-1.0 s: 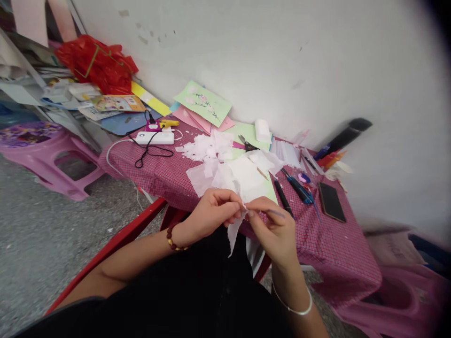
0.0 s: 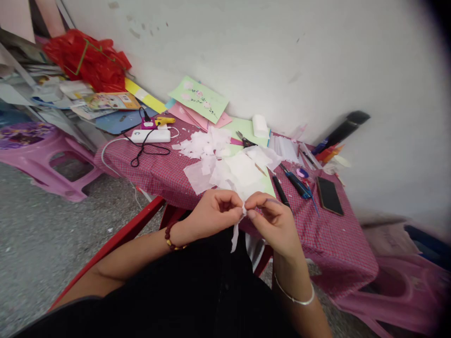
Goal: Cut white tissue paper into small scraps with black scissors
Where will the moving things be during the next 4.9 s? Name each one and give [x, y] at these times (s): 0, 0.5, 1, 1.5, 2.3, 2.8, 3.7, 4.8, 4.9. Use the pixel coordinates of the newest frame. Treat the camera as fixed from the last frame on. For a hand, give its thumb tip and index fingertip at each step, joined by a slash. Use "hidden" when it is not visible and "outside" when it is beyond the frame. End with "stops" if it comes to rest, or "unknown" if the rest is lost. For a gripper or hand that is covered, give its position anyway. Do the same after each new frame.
white tissue paper sheet: [237, 226] [235, 225] [236, 224] [228, 227] [223, 205] [229, 212] [230, 218] [215, 220] [215, 219]
left hand: [245, 214]/[242, 217] [245, 212]/[241, 215] [250, 211]/[239, 207] [245, 202]/[236, 200] [210, 185]/[206, 187] [230, 202]/[222, 206] [231, 205]/[231, 209] [229, 201]/[222, 205] [228, 201]/[222, 205]
right hand: [247, 209]/[246, 213] [249, 208]/[245, 213] [244, 205]/[245, 206] [230, 211]/[238, 203] [253, 202]/[254, 191] [237, 205]/[239, 213] [235, 208]/[238, 214] [241, 203]/[236, 213] [236, 207]/[237, 219]

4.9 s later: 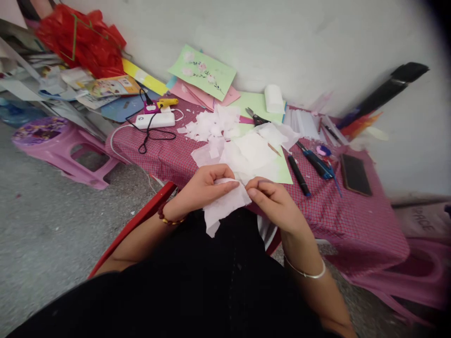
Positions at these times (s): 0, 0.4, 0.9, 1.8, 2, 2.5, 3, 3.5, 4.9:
white tissue paper sheet: [225, 203] [224, 206] [236, 197] [233, 198] [233, 199] [236, 206] [234, 207] [232, 206] [234, 201]
left hand: [239, 184]/[232, 188] [240, 184]/[234, 188] [240, 193]/[235, 196] [240, 189]/[235, 193] [240, 189]/[238, 191] [240, 195]/[240, 201] stops
right hand: [248, 190]/[249, 202] [237, 194]/[245, 205] [243, 190]/[244, 202] [241, 191]/[243, 200] [239, 190]/[243, 198] [245, 184]/[243, 197] [240, 189]/[245, 195] stops

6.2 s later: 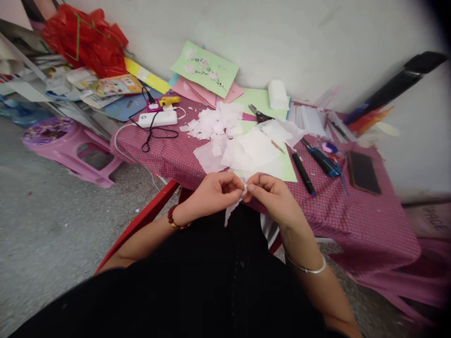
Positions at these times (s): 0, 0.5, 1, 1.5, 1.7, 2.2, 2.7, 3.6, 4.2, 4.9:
white tissue paper sheet: [235, 203] [235, 204] [236, 206] [235, 204] [234, 204] [234, 197] [238, 189] [224, 190] [231, 186] [252, 204]
left hand: [241, 194]/[243, 196] [245, 192]/[246, 196] [245, 190]/[244, 194] [240, 187]/[241, 190] [241, 188]/[242, 191] [238, 184]/[237, 188] [240, 183]/[237, 181] [209, 159]/[217, 157] [198, 157]/[203, 157] [254, 184]/[247, 188]
right hand: [245, 186]/[247, 192] [246, 184]/[249, 190] [248, 180]/[247, 188] [245, 184]/[244, 188] [245, 184]/[245, 189] [246, 182]/[245, 185] [252, 182]/[251, 166] [232, 187]/[241, 201] [269, 171]/[264, 174] [256, 180]/[255, 187]

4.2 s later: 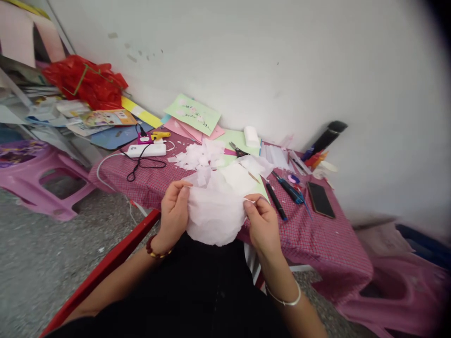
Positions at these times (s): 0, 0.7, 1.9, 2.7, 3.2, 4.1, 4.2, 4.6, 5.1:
white tissue paper sheet: [215, 215] [233, 231] [229, 223] [229, 221] [227, 219] [230, 219] [230, 222] [228, 224] [227, 219]
left hand: [186, 189]/[191, 188] [234, 212]/[229, 217] [229, 210]/[229, 210] [225, 214]/[230, 200] [223, 216]/[232, 200] [226, 217]/[229, 215] [225, 213]/[225, 217] [226, 214]/[228, 217] [220, 214]/[223, 216]
right hand: [245, 201]/[242, 204] [235, 209]/[235, 215] [237, 211]/[238, 217] [237, 212]/[239, 218] [230, 216]/[229, 222] [234, 216]/[232, 214] [234, 215]/[233, 208] [233, 214]/[232, 219] [239, 212]/[240, 216]

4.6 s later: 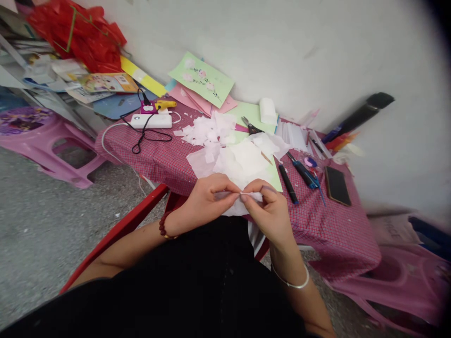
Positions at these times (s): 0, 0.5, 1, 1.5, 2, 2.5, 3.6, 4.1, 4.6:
white tissue paper sheet: [237, 204] [237, 198] [240, 203] [240, 203] [235, 199] [229, 210] [235, 204] [239, 204] [232, 200]
left hand: [237, 193]/[238, 197] [230, 194]/[233, 195] [237, 194]/[238, 198] [240, 196]/[237, 200] [234, 191]/[233, 197] [235, 192]/[230, 198] [239, 193]/[236, 194] [240, 193]/[239, 202] [230, 185]/[233, 186]
right hand: [243, 194]/[242, 200] [250, 193]/[252, 197] [244, 196]/[245, 200] [245, 196]/[244, 201] [241, 196]/[240, 197] [242, 195]/[242, 202] [247, 196]/[248, 201] [249, 194]/[250, 200] [252, 191]/[254, 198]

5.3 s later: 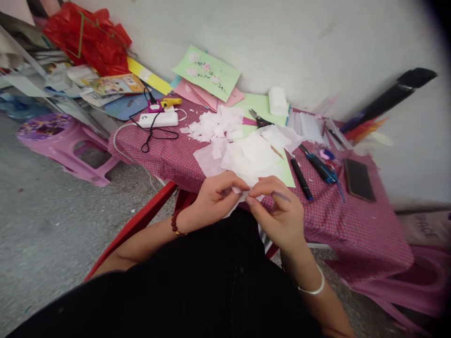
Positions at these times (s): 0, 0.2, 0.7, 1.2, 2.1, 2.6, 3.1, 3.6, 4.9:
white tissue paper sheet: [241, 197] [243, 190] [234, 208] [240, 203] [253, 166] [255, 159] [255, 170] stops
left hand: [242, 191]/[249, 193] [237, 193]/[247, 179] [247, 194]/[244, 192] [250, 201]/[245, 197] [233, 169]/[241, 168] [250, 166]/[248, 171] [249, 180]/[249, 183] [247, 187]/[251, 190] [256, 193]/[258, 197]
right hand: [250, 196]/[250, 201] [246, 194]/[248, 190] [254, 189]/[255, 198] [256, 187]/[255, 193] [273, 173]/[275, 166] [266, 172]/[254, 177] [260, 181]/[259, 189] [258, 194]/[257, 198] [260, 198]/[259, 206]

